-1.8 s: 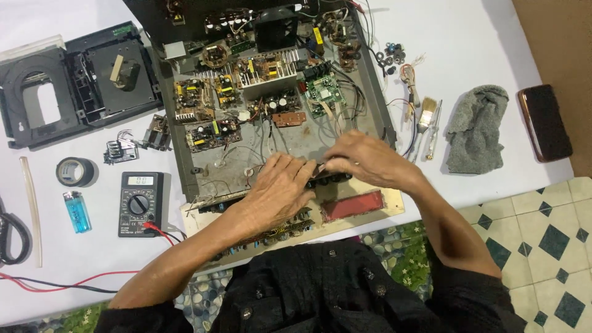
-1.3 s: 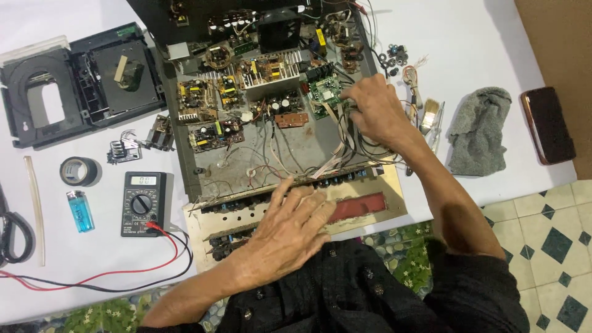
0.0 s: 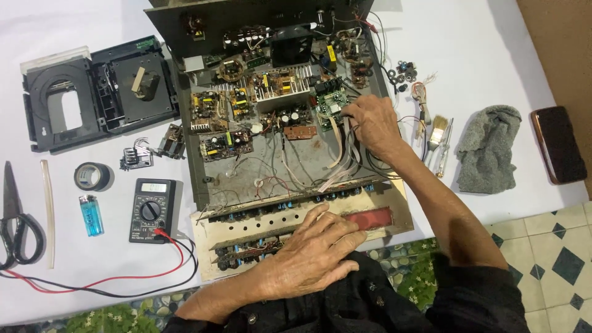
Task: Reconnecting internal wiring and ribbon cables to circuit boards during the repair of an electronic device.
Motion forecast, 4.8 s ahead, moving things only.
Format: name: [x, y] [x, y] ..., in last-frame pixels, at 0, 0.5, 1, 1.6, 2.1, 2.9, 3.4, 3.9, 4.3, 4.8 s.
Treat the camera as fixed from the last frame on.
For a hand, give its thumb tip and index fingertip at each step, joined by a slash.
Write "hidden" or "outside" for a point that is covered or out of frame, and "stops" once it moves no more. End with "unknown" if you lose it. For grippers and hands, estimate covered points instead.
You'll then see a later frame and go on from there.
right hand: [364, 116]/[343, 111] [352, 133]/[340, 108] [410, 170]/[406, 160] [453, 185]/[446, 182] [459, 165]/[456, 164] [442, 162]/[449, 158] [439, 151]/[438, 151] [414, 103]/[412, 97] [393, 94]/[395, 81] [393, 90]/[393, 90]

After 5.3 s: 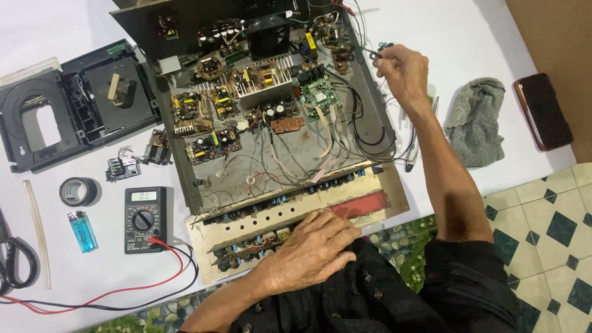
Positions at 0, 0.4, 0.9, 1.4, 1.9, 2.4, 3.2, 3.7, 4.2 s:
clear-handled tester screwdriver: [436, 109] [436, 109] [436, 109] [436, 109] [436, 109] [436, 109] [436, 109] [447, 124] [476, 140]
left hand: [352, 256]/[361, 232] [353, 256]/[361, 231] [353, 256]/[361, 232] [352, 256]/[361, 233] [356, 263]/[365, 236] [407, 323]/[433, 273] [337, 262]/[351, 230] [345, 257]/[356, 230] [348, 251]/[357, 225]
right hand: [382, 59]/[378, 56] [391, 52]/[393, 48] [383, 66]/[386, 62] [386, 65]/[388, 64] [409, 60]/[405, 75] [437, 108]/[427, 100] [453, 121]/[448, 122] [434, 143]/[441, 138] [461, 150]/[462, 138]

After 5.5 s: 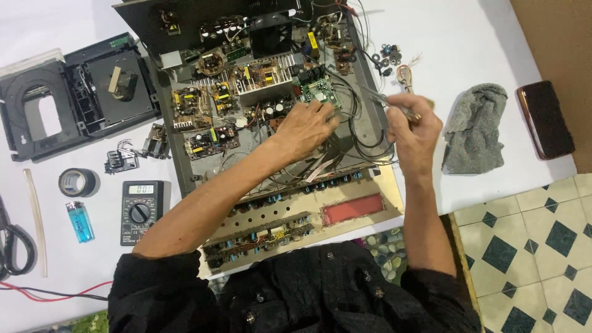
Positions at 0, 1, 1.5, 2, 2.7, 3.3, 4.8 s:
clear-handled tester screwdriver: [390, 104] [362, 90] [365, 83] [354, 89] [354, 80] [357, 80] [348, 89]
left hand: [320, 128]/[329, 122] [313, 196]/[324, 172] [323, 211]/[324, 175] [325, 211]/[324, 171] [273, 145]/[272, 116] [284, 107]/[285, 100] [295, 123]/[310, 103]
right hand: [391, 107]/[391, 99] [351, 88]/[351, 84] [354, 81]/[352, 79] [346, 85]/[344, 83] [347, 74]/[345, 78] [348, 73]/[346, 77] [338, 85]/[338, 83]

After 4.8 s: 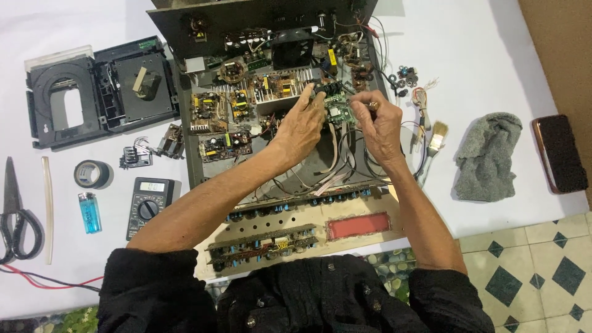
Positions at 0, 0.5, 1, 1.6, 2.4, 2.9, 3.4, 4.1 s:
clear-handled tester screwdriver: [363, 105] [365, 113] [356, 119] [358, 119] [351, 119] [351, 116] [350, 118] [363, 126]
left hand: [308, 134]/[323, 116] [311, 139]/[315, 130] [308, 151]/[316, 140] [309, 153]/[315, 139] [306, 161]/[313, 143] [308, 160]/[312, 144] [310, 162]/[313, 143] [310, 155]/[312, 141]
right hand: [353, 101]/[353, 99] [355, 109]/[354, 107] [349, 118]/[348, 113] [349, 119]/[349, 114] [344, 117]/[342, 114] [343, 115]/[342, 112] [342, 117]/[340, 114] [359, 121]/[355, 117]

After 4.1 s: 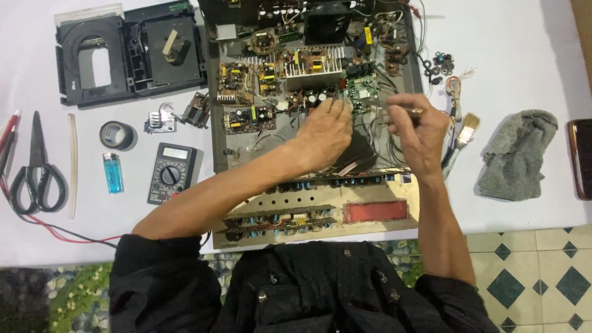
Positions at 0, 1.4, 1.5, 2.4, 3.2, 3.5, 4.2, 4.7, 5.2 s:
clear-handled tester screwdriver: [396, 109] [424, 162] [424, 160] [425, 168] [420, 167] [419, 169] [438, 180] [419, 176] [417, 171]
right hand: [392, 104]/[388, 100] [417, 156]/[419, 150] [418, 156]/[419, 149] [426, 167]/[426, 157] [416, 166]/[419, 158] [419, 168]/[421, 160] [439, 174]/[443, 166] [405, 164]/[414, 158] [405, 160]/[413, 157]

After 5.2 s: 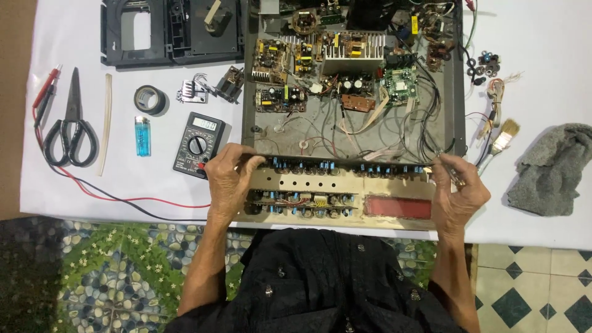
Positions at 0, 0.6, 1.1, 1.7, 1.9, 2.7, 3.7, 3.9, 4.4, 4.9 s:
clear-handled tester screwdriver: [448, 171] [362, 151] [350, 127] [360, 120] [359, 123] [395, 127] [337, 167] [341, 162] [341, 162] [344, 170]
thin black wire: [326, 145] [326, 145] [326, 145] [326, 145] [326, 145] [323, 139] [322, 137] [319, 135] stops
left hand: [265, 156]/[255, 155] [263, 160]/[254, 158] [263, 161]/[255, 157] [284, 150]/[280, 139] [310, 141]/[312, 131] [308, 123]/[304, 130] [305, 123]/[304, 128] [302, 124]/[301, 129] [302, 131]/[302, 131] [299, 130]/[303, 126]
right hand: [437, 159]/[446, 155] [360, 154]/[356, 145] [363, 127]/[351, 116] [377, 118]/[363, 107] [373, 121]/[360, 110] [406, 130]/[393, 117] [327, 178]/[330, 169] [329, 179]/[334, 168] [342, 178]/[334, 165] [339, 185]/[340, 176]

